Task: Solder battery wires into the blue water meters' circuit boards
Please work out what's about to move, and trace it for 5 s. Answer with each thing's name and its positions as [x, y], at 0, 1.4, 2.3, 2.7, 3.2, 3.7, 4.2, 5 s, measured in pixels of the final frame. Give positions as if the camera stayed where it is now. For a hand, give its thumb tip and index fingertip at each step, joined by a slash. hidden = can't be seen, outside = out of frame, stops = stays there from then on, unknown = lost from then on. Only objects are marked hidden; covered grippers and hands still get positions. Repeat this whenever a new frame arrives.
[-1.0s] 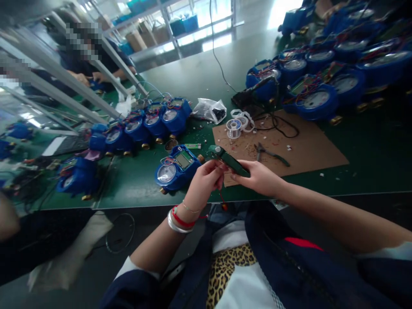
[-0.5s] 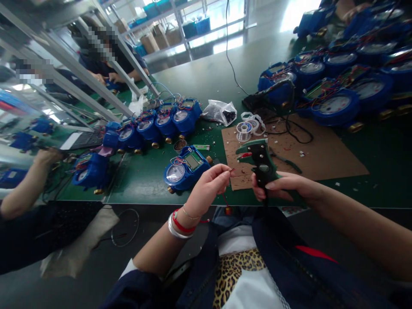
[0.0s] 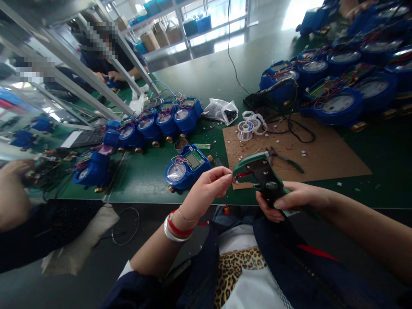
green and black wire stripper: [266, 179] [266, 180] [252, 167] [238, 164] [243, 164] stops
green battery with red and black wires: [227, 209] [224, 209] [214, 212] [206, 217] [214, 184] [219, 161] [188, 147] [217, 133]
meter LCD circuit board in blue tray: [194, 160] [194, 160] [194, 160] [194, 160] [193, 159] [193, 159] [175, 146] [191, 157]
left hand: [235, 176]/[234, 183] [235, 177]/[234, 185] [219, 177]/[222, 183] [219, 180]/[222, 185] [184, 160]/[188, 147] [200, 168]/[182, 145] [165, 155]/[159, 146] [191, 170]/[173, 146]
right hand: [279, 209]/[268, 211] [274, 212]/[270, 213] [252, 176]/[258, 168] [238, 181]/[237, 168] [221, 200]/[223, 208] [217, 150]/[215, 155] [187, 139]/[190, 141] [224, 124]/[224, 128]

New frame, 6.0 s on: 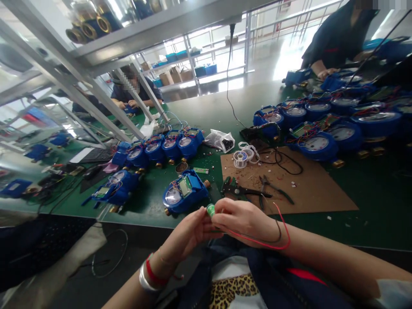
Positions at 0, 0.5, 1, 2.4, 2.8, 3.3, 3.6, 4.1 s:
green battery with red and black wires: [212, 210] [199, 208] [194, 207] [194, 205] [197, 198] [201, 202] [200, 205] [203, 216]
white tape roll with trailing backing strip: [250, 153] [249, 152] [254, 151] [205, 188] [204, 197] [205, 197] [206, 194] [202, 203]
left hand: [209, 210]/[221, 212] [201, 205]/[205, 195] [198, 207]/[204, 196] [205, 203]/[203, 203] [197, 203]/[200, 198] [198, 206]/[204, 200] [203, 211]/[205, 203] [208, 217]/[206, 213]
right hand: [219, 227]/[215, 228] [251, 157]/[248, 154] [253, 157]/[256, 155] [208, 189]/[203, 189] [208, 199]/[205, 201] [209, 205]/[208, 208] [209, 205]/[208, 205] [205, 211]/[207, 216]

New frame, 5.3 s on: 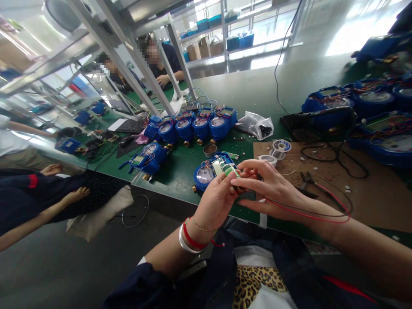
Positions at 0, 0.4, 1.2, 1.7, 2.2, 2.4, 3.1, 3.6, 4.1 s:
green battery with red and black wires: [231, 174] [251, 152] [221, 153] [220, 155] [221, 154] [221, 154] [223, 153] [220, 156] [218, 158]
meter LCD circuit board in blue tray: [219, 166] [219, 166] [205, 153] [207, 151] [207, 152] [207, 153] [206, 149] [204, 150] [201, 152]
left hand: [236, 171]/[247, 170] [231, 179]/[227, 167] [197, 159]/[188, 152] [201, 157]/[189, 150] [202, 159]/[188, 152] [202, 162]/[189, 153] [198, 154]/[190, 150] [197, 158]/[190, 152] [192, 158]/[189, 154]
right hand: [243, 197]/[235, 181] [260, 159]/[260, 148] [225, 157]/[220, 151] [222, 158]/[218, 153] [219, 159]/[217, 156] [217, 156]/[219, 155] [222, 148]/[220, 148] [216, 156]/[222, 152] [220, 156]/[223, 155]

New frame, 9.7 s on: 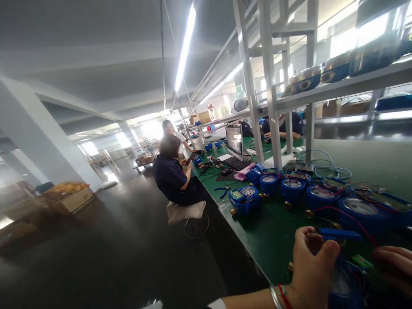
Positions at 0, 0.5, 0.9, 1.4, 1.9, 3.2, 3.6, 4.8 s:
meter LCD circuit board in blue tray: [340, 236] [340, 235] [342, 234] [340, 228] [356, 246] outside outside outside
left hand: [335, 244]/[316, 231] [335, 242]/[318, 229] [335, 240]/[319, 228] [330, 239]/[316, 230] [347, 249]/[328, 230] outside outside outside

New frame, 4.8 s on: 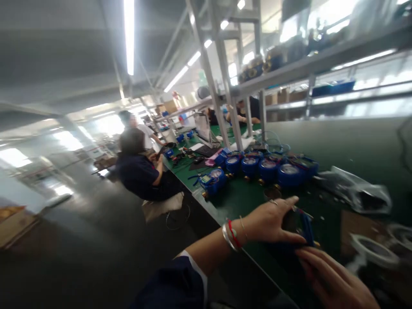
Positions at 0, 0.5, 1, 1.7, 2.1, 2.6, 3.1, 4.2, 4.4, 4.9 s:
meter LCD circuit board in blue tray: [303, 228] [305, 223] [311, 228] [305, 224] [290, 207] [308, 224] [307, 225] [308, 223] [307, 226] [311, 231]
left hand: [309, 248]/[300, 198] [298, 230]/[289, 192] [301, 238]/[294, 195] [296, 226]/[285, 193] [280, 200]/[276, 189] [302, 231]/[284, 193] [299, 235]/[283, 195] [303, 241]/[315, 202] [301, 242]/[317, 206] [322, 254]/[312, 207]
right hand: [307, 272]/[295, 255] [302, 264]/[290, 252] [303, 264]/[292, 254] [302, 265]/[290, 253] [302, 264]/[291, 252] [299, 261]/[287, 249] [297, 259]/[284, 249] [295, 260]/[286, 249] [295, 261]/[287, 252] [276, 257]/[272, 257]

